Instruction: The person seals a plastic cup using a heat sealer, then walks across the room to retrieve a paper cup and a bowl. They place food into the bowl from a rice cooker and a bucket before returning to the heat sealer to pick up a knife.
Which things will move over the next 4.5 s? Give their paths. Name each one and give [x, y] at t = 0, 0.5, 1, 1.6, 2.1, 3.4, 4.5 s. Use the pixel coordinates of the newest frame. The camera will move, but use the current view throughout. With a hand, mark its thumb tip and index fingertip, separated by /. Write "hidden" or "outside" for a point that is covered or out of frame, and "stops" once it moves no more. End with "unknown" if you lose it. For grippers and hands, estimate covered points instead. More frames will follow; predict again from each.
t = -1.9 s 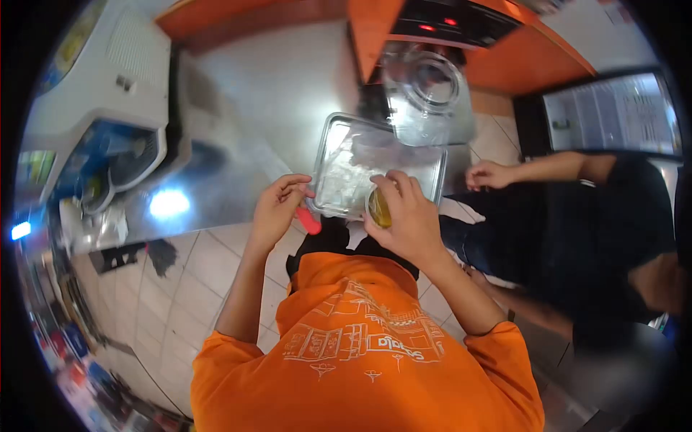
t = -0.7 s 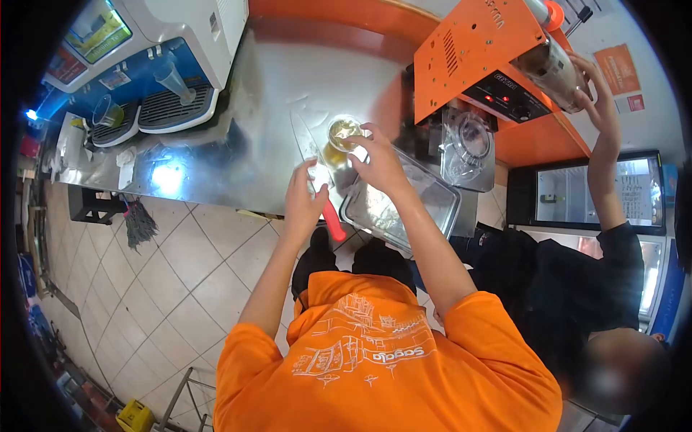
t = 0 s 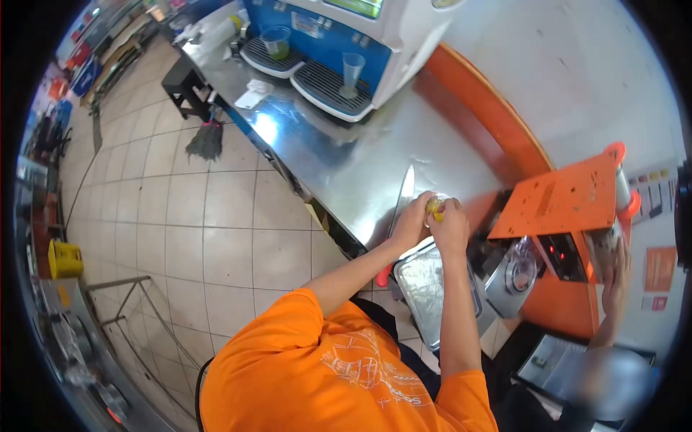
clear plastic cup with torn film seal: [435, 207] [335, 162] [314, 140] [321, 144] [289, 113] [289, 113] [339, 151]
clear plastic cup: hidden hidden hidden hidden hidden [176, 48] [313, 133]
left hand: [435, 224]/[431, 194] [350, 177]/[334, 149] [319, 163]/[320, 130] [317, 166]/[334, 135] [208, 51]/[209, 50] [169, 44]/[173, 44] [300, 146]/[326, 124]
right hand: [432, 213]/[442, 208] [343, 166]/[354, 153] [336, 139]/[341, 137] [353, 135]/[353, 138] [342, 125]/[355, 119] [182, 52]/[189, 37] [323, 157]/[356, 151]

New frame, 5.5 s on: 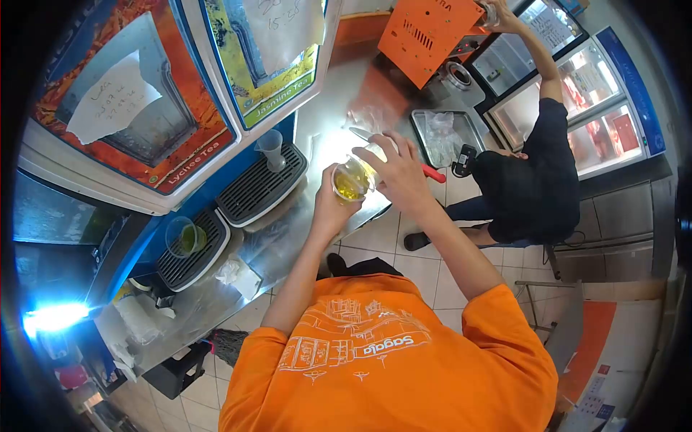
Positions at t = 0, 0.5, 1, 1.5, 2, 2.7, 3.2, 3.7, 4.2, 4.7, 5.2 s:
clear plastic cup with torn film seal: [368, 165] [381, 160] [401, 176] [389, 175] [380, 176] [382, 174] hidden hidden hidden hidden hidden
clear plastic cup: [349, 183] [354, 177] [385, 142] [407, 113] [414, 118] [414, 118] hidden hidden hidden hidden hidden
left hand: [363, 199]/[340, 165] [368, 195]/[346, 158] [395, 159]/[377, 128] [412, 127]/[401, 104] [397, 101]/[409, 81] [413, 65]/[438, 57] [415, 192]/[411, 187] outside outside outside outside
right hand: [381, 176]/[358, 152] [389, 174]/[380, 137] [392, 191]/[410, 170] [393, 191]/[400, 164] [391, 192]/[396, 167] [391, 189]/[396, 166] [401, 215]/[400, 200] [297, 404]/[285, 410] outside/[287, 423] outside outside

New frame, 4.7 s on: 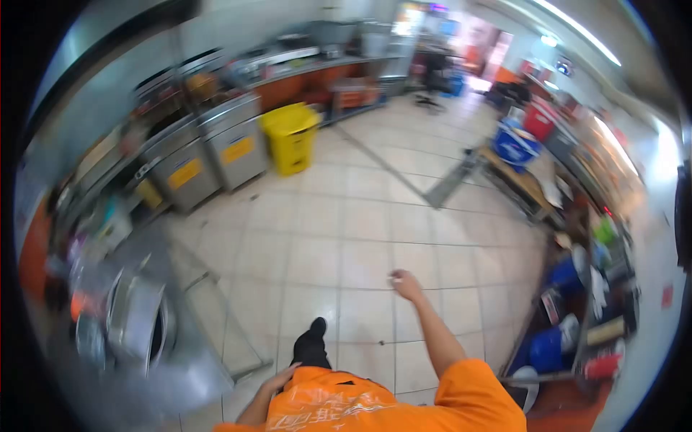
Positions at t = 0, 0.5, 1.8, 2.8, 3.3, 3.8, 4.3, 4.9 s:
left hand: [298, 369]/[302, 363] [337, 231]/[335, 235] [447, 110]/[446, 113] [467, 124]/[465, 126] [454, 136]/[453, 140] [448, 173]/[449, 176] [465, 227]/[463, 231] [520, 311]/[518, 313]
right hand: [391, 280]/[392, 276] [403, 320]/[405, 325] [479, 143]/[479, 147] [418, 113]/[415, 115] [407, 123]/[403, 125] [388, 145]/[386, 147] [359, 221]/[359, 222] [505, 402]/[503, 405]

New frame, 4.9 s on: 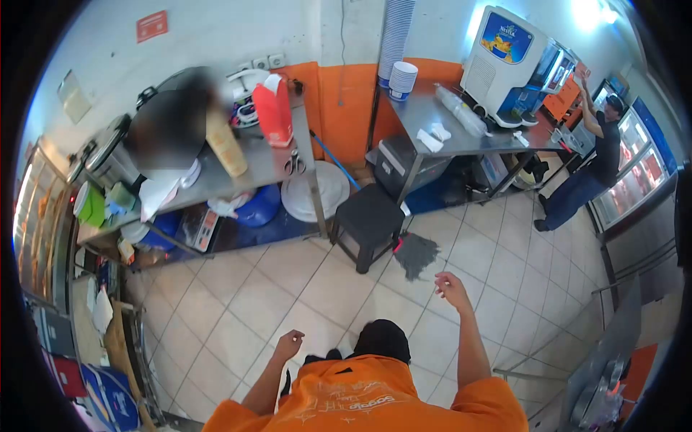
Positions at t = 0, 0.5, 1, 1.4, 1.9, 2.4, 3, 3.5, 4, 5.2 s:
blue and white paper bowl: [404, 70] [404, 70] [407, 66] [397, 63] [366, 111] [364, 117] [364, 119] [359, 123] [356, 126] [281, 192]
white divided plastic bowl insert: hidden hidden hidden hidden hidden hidden hidden hidden outside [244, 153]
left hand: [300, 338]/[302, 335] [353, 277]/[354, 279] [374, 160]/[375, 158] [401, 78]/[392, 58] [377, 123]/[369, 119] [376, 128]/[369, 125] [377, 130]/[369, 127] [372, 132]/[363, 131] [374, 135]/[365, 134] [267, 211]/[265, 197]
right hand: [438, 282]/[436, 278] [414, 80]/[415, 76] [408, 68]/[408, 69] [411, 62]/[404, 62] outside outside outside outside outside [258, 153]/[255, 151]

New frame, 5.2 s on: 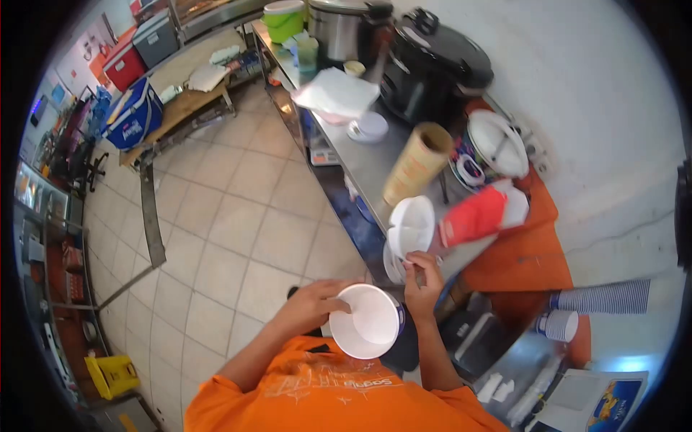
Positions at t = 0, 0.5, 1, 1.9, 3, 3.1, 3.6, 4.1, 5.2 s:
blue and white paper bowl: [365, 321] [261, 166] [343, 97] hidden [345, 89] stops
white divided plastic bowl insert: [411, 227] [380, 163] stops
left hand: [335, 313]/[350, 310] [242, 182]/[241, 176] [311, 82]/[325, 73] [274, 23]/[277, 23] [301, 15]/[307, 15] [306, 31]/[312, 30] [319, 38]/[323, 37] [324, 50]/[328, 48] [285, 42]/[294, 37]
right hand: [412, 263]/[413, 258] [365, 173]/[373, 163] [350, 105]/[360, 104] [294, 116]/[291, 131] [442, 28]/[436, 16] [435, 24]/[428, 11] [409, 8]/outside [348, 52]/[370, 39] [304, 41]/[325, 38]

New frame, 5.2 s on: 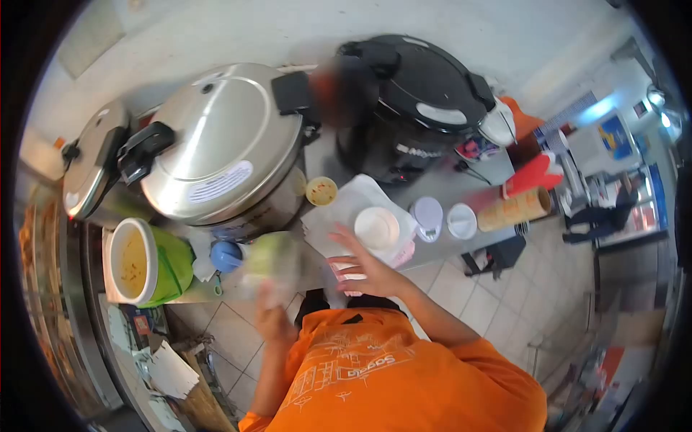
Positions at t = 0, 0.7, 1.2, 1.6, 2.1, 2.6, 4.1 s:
small clear container of green food: [271, 267] [432, 209] [471, 220] hidden hidden hidden hidden
left hand: [280, 302]/[275, 284] [427, 206]/[436, 194] [481, 284]/[479, 284] [555, 268]/[553, 267] [571, 265]/[567, 265] [590, 232]/[587, 231] [607, 199]/[605, 199]
right hand: [347, 279]/[338, 236] [460, 312]/[461, 304] [528, 306]/[525, 301] [535, 347]/[532, 347] [555, 312]/[554, 314] [603, 226]/[602, 225] [611, 197]/[609, 196]

